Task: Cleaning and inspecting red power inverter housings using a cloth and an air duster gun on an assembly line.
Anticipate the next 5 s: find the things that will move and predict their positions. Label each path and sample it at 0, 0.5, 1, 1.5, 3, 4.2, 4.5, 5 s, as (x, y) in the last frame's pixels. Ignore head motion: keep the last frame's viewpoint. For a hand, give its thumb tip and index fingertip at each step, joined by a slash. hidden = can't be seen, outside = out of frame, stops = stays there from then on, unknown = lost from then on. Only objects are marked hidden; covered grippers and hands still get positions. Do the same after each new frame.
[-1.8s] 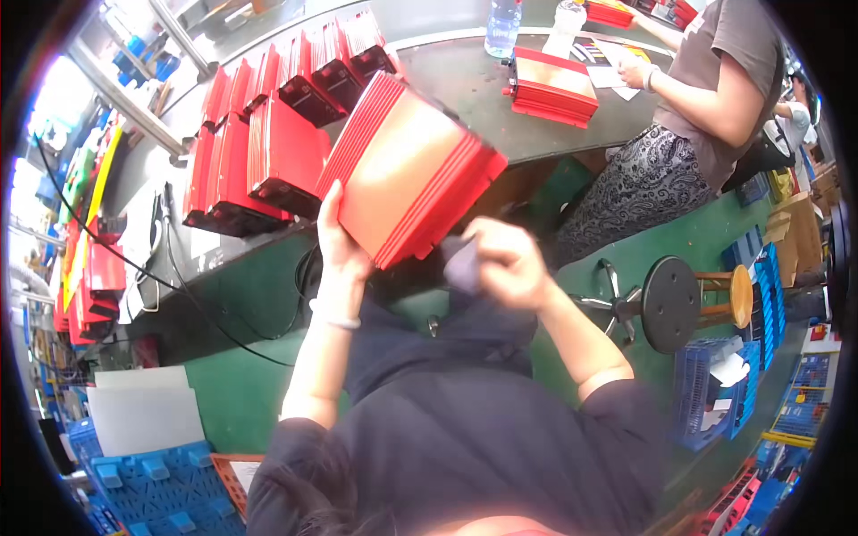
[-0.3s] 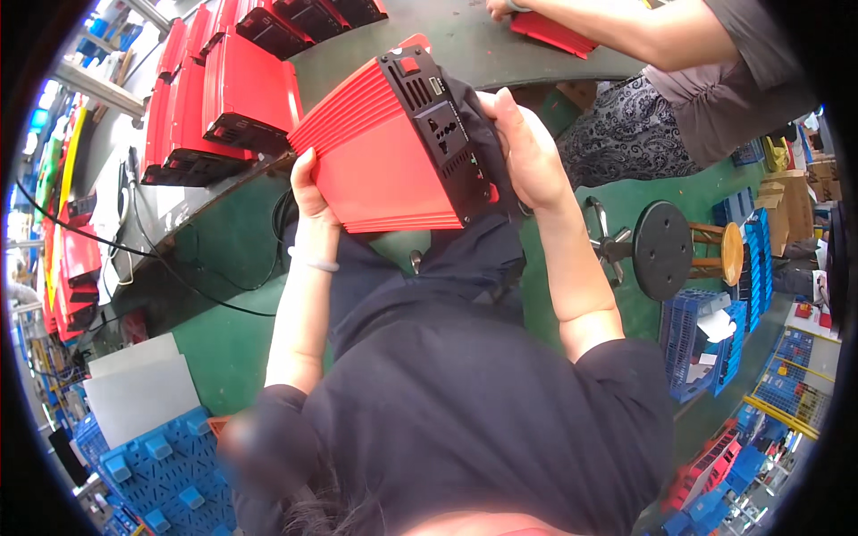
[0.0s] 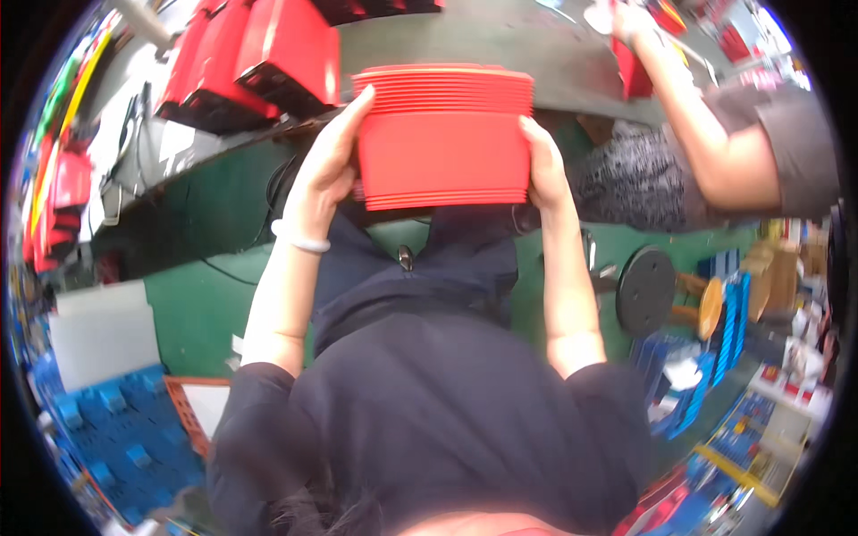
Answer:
red power inverter: (444, 137) (494, 148) (501, 127) (547, 41) (516, 33) (539, 36) stops
red power inverter: (291, 56) (291, 56) (291, 56) (291, 56) (291, 56) (291, 56) (299, 51) (423, 108)
dark grey cloth: (526, 214) (494, 241) (521, 219) (546, 201) (534, 196) (363, 45) (324, 66) (521, 123)
left hand: (359, 91)/(395, 96) (385, 87)/(454, 120) (467, 112)/(464, 97) (513, 19)/(511, 27) (443, 14)/(462, 21) (412, 113)/(415, 115) (347, 140)/(345, 134) (368, 121)/(339, 77)
right hand: (525, 121)/(493, 112) (540, 151)/(502, 132) (581, 152)/(551, 132) (563, 185)/(555, 177) (550, 182)/(540, 174) (357, 55)/(385, 19) (299, 46)/(328, 40) (501, 53)/(486, 57)

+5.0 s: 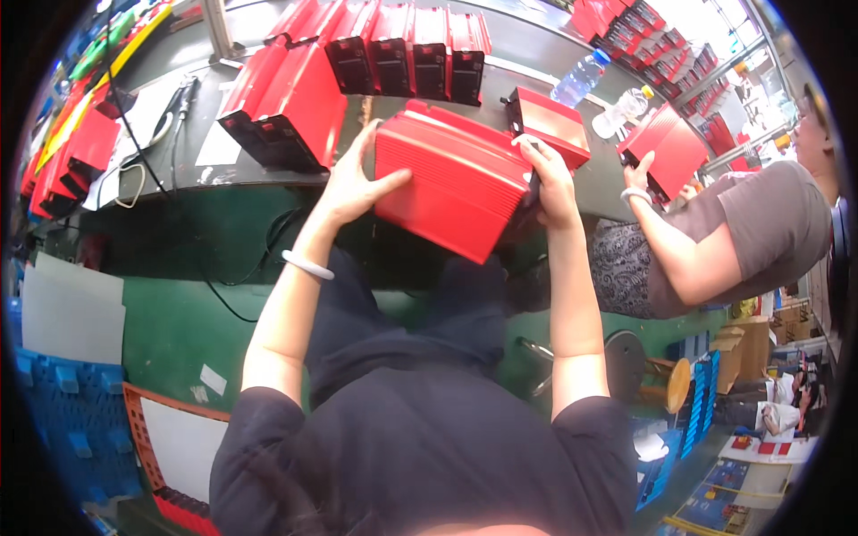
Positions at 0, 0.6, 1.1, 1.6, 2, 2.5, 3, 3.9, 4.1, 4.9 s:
red power inverter: (452, 177) (427, 251) (425, 259) (410, 248) (404, 251) (414, 226) (382, 215) (396, 176) (402, 172) (402, 154)
dark grey cloth: (528, 201) (530, 205) (415, 207) (514, 218) (463, 221) (395, 225) (465, 206) (549, 205) (531, 161) (466, 276)
left hand: (407, 178)/(384, 134) (402, 289)/(384, 225) (414, 291)/(398, 243) (393, 289)/(371, 223) (397, 279)/(379, 234) (382, 267)/(367, 231) (379, 258)/(350, 209) (332, 170)/(368, 168) (341, 166)/(378, 168) (342, 148)/(383, 155)
right hand: (522, 143)/(510, 144) (537, 206)/(544, 189) (420, 250)/(402, 224) (536, 212)/(531, 200) (462, 241)/(462, 229) (387, 272)/(382, 260) (458, 220)/(464, 211) (549, 182)/(568, 179) (512, 165)/(526, 160) (496, 220)/(486, 215)

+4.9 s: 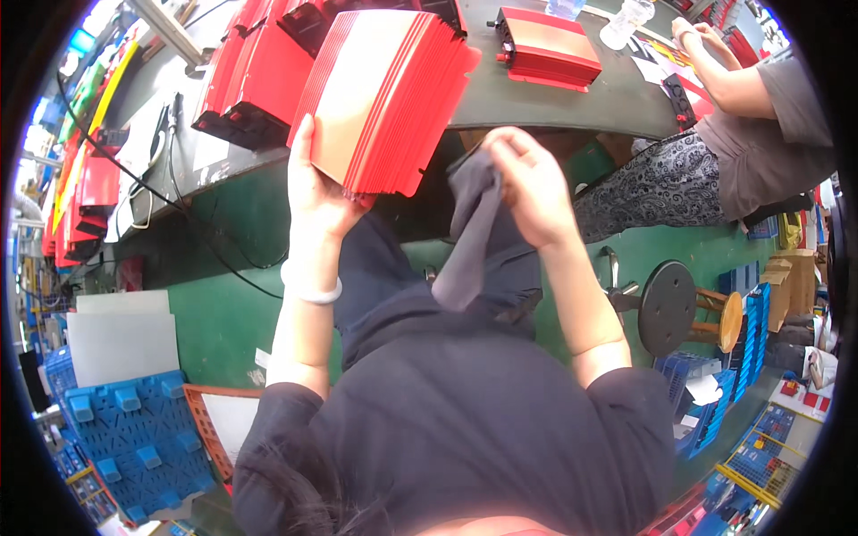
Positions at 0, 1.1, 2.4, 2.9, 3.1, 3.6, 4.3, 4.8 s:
red power inverter: (382, 103) (418, 121) (426, 107) (420, 103) (428, 101) (429, 103) (430, 105) (431, 114)
dark grey cloth: (469, 221) (511, 131) (523, 78) (529, 180) (582, 104) (569, 76) (456, 200) (496, 215)
left hand: (307, 115)/(358, 110) (342, 132)/(378, 125) (347, 109)/(395, 104) (339, 111)/(387, 106) (340, 111)/(384, 105) (342, 113)/(386, 107) (348, 115)/(395, 112) (345, 122)/(401, 111)
right hand: (493, 151)/(481, 149) (532, 88)/(512, 89) (507, 122)/(504, 110) (541, 147)/(545, 130) (613, 88)/(616, 76) (570, 81)/(595, 73) (474, 252)/(459, 247) (520, 215)/(513, 193)

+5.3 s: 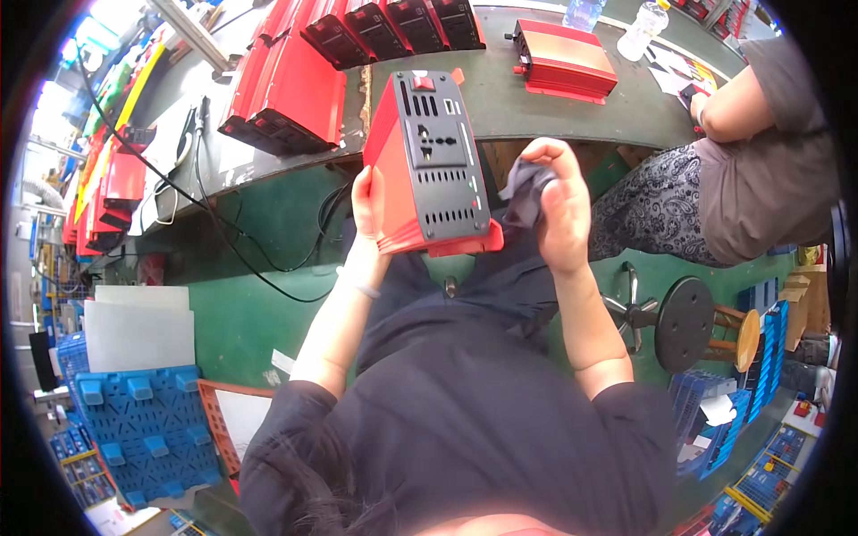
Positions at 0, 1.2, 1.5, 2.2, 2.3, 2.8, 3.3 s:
red power inverter: (564, 60) (564, 60) (564, 60) (564, 60) (564, 60) (575, 61) (615, 61)
red power inverter: (426, 163) (428, 184) (459, 189) (473, 181) (462, 171) (446, 96) (494, 77)
left hand: (363, 168)/(401, 151) (365, 169)/(393, 161) (384, 148)/(418, 162) (442, 195)/(431, 176) (426, 180)/(419, 161) (401, 100)/(403, 98) (454, 74)/(457, 74)
right hand: (544, 187)/(523, 152) (544, 163)/(499, 153) (534, 176)/(511, 167) (543, 174)/(512, 163) (544, 153)/(517, 142) (521, 46)/(528, 37) (556, 44)/(558, 50)

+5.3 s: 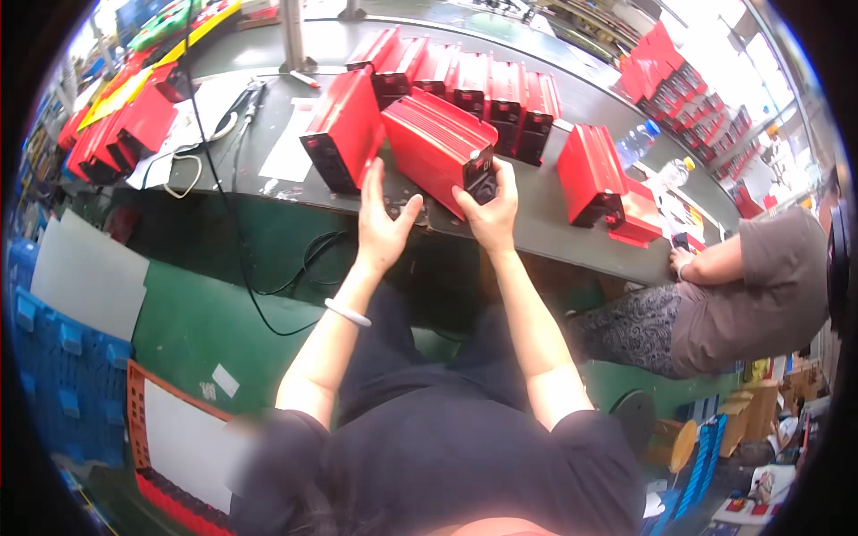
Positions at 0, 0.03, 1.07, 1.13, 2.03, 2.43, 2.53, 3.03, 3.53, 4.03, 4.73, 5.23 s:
red power inverter: (440, 147) (445, 151) (457, 290) (456, 291) (431, 269) (456, 287) (454, 298) (454, 326) (447, 313) (391, 254) (391, 230) (404, 212)
dark grey cloth: (484, 188) (494, 188) (525, 251) (528, 252) (525, 271) (542, 280) (532, 262) (486, 291) (528, 285) (497, 285) (478, 211) (434, 327)
left hand: (418, 197)/(381, 161) (422, 194)/(377, 157) (451, 316)/(434, 269) (451, 317)/(435, 274) (412, 301)/(390, 258) (436, 314)/(420, 272) (439, 320)/(432, 283) (441, 338)/(443, 302) (430, 326)/(432, 293) (344, 257)/(363, 248) (355, 223)/(382, 226) (364, 208)/(392, 212)
right hand: (455, 187)/(478, 160) (465, 190)/(487, 161) (526, 288)/(521, 281) (519, 291)/(512, 286) (544, 268)/(540, 248) (556, 256)/(551, 242) (540, 256)/(533, 238) (465, 305)/(466, 297) (553, 240)/(542, 264) (509, 281)/(509, 282) (475, 240)/(473, 223) (455, 306)/(445, 305)

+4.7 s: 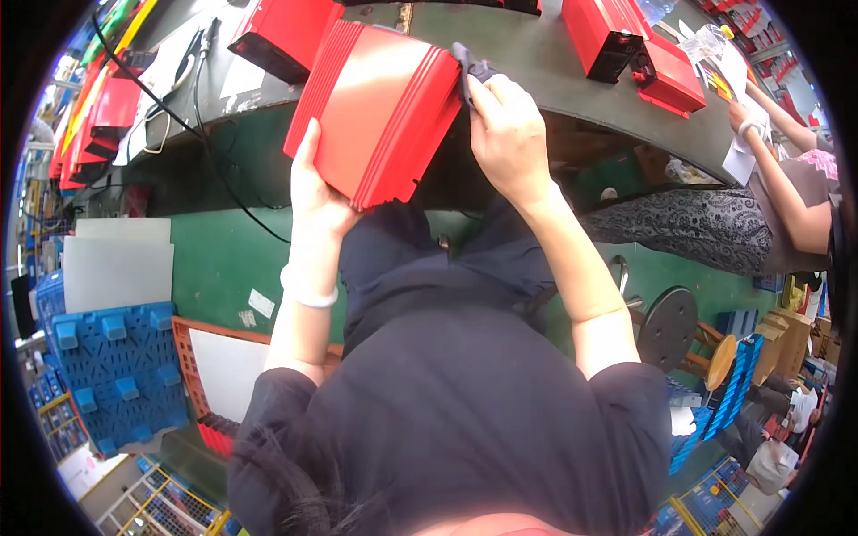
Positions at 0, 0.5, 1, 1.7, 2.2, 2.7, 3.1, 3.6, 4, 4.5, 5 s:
red power inverter: (375, 115) (387, 91) (393, 96) (394, 84) (373, 41) (282, 95) (217, 235) (249, 258) (226, 274) (208, 300) (223, 333)
dark grey cloth: (472, 71) (435, 229) (475, 136) (568, 16) (428, 20) (344, 60) (221, 65) (199, 30) (169, 11) (178, 98) (306, 158)
black air duster gun: (208, 38) (208, 38) (208, 38) (208, 38) (208, 38) (208, 38) (208, 38) (203, 32) (190, 42) (202, 144) (261, 255)
left hand: (310, 122)/(353, 114) (315, 101)/(362, 94) (322, 115)/(359, 97) (322, 92)/(373, 85) (315, 55)/(365, 49) (232, 132)/(266, 109) (196, 278)/(211, 249) (233, 290)/(239, 282) (208, 310)/(221, 283) (201, 345)/(210, 312) (213, 372)/(224, 346)
right hand: (473, 109)/(467, 88) (459, 200)/(447, 198) (488, 82)/(490, 68) (584, 15)/(572, 9) (435, 51)/(432, 34) (348, 44)/(343, 41) (189, 58)/(198, 65) (194, 42)/(210, 34) (176, 30)/(187, 20) (219, 151)/(201, 157) (288, 225)/(276, 222)

